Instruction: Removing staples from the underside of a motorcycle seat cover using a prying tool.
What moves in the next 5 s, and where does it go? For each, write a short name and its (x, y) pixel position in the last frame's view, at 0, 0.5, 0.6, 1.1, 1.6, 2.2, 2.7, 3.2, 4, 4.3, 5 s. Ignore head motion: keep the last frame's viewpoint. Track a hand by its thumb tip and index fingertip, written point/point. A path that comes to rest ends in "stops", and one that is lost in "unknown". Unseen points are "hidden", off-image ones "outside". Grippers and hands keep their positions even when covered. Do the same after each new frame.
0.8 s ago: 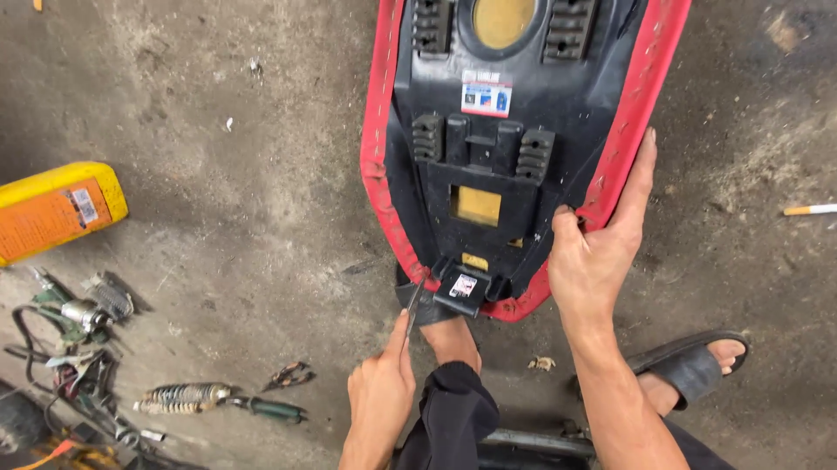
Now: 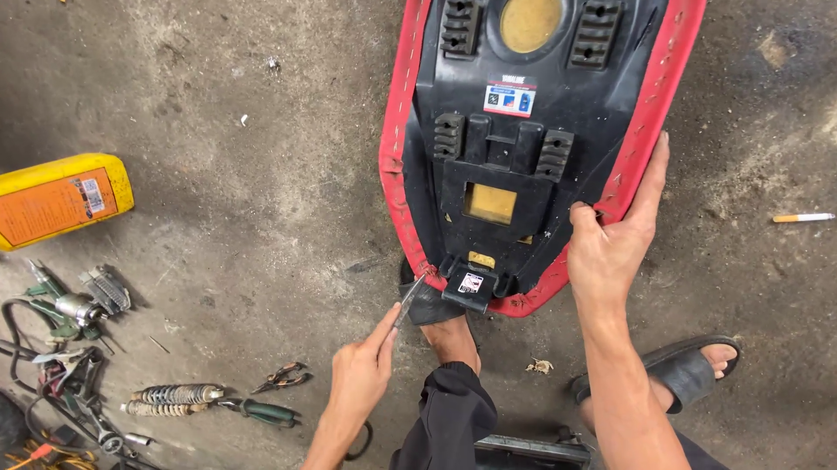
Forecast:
metal scissor blade with black loop handle: (396, 324) (374, 339) (390, 344) (407, 328) (399, 339) (387, 347) (385, 345) (402, 327) (404, 333) (399, 354) (392, 355)
left hand: (391, 337)/(396, 308) (375, 341)/(384, 312) (389, 352)/(397, 317) (398, 339)/(406, 306) (394, 345)/(402, 312) (388, 334)/(402, 310) (390, 326)/(405, 306) (408, 316)/(418, 291) (398, 339)/(406, 306) (396, 333)/(408, 310) (393, 336)/(406, 314)
right hand: (584, 211)/(665, 135) (577, 212)/(658, 137) (575, 210)/(659, 138) (576, 212)/(657, 137) (576, 212)/(658, 141) (577, 211)/(660, 139) (581, 211)/(668, 139) (579, 210)/(668, 139) (581, 217)/(665, 145) (583, 217)/(668, 149) (587, 219)/(675, 157)

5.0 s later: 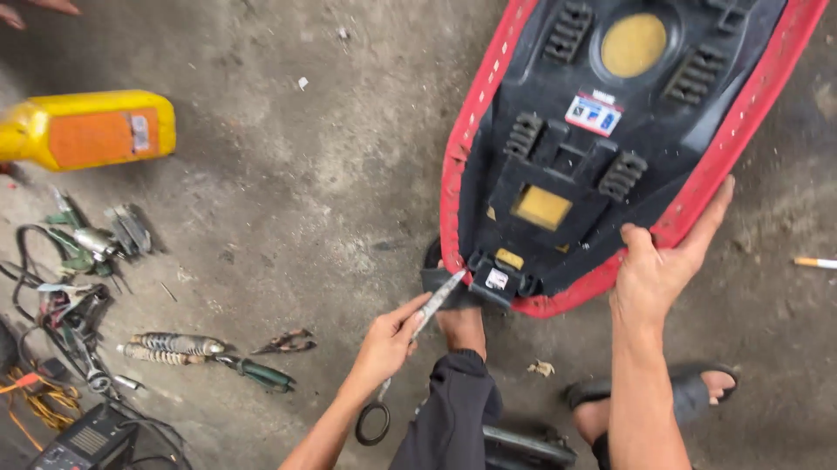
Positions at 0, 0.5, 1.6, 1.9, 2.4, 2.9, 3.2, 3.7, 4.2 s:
metal scissor blade with black loop handle: (412, 333) (404, 329) (414, 316) (392, 313) (401, 301) (408, 299) (417, 285) (403, 288) (384, 295)
left hand: (416, 315)/(430, 297) (418, 310)/(431, 293) (411, 328)/(420, 297) (395, 317)/(403, 290) (396, 312)/(408, 283) (402, 312)/(412, 281) (395, 312)/(415, 276) (394, 305)/(407, 274) (391, 290)/(405, 273)
right hand: (632, 231)/(731, 185) (630, 230)/(728, 182) (629, 241)/(666, 230) (613, 234)/(656, 211) (598, 249)/(676, 219) (601, 247)/(673, 216) (603, 247)/(683, 216) (603, 245)/(677, 215) (603, 251)/(665, 211)

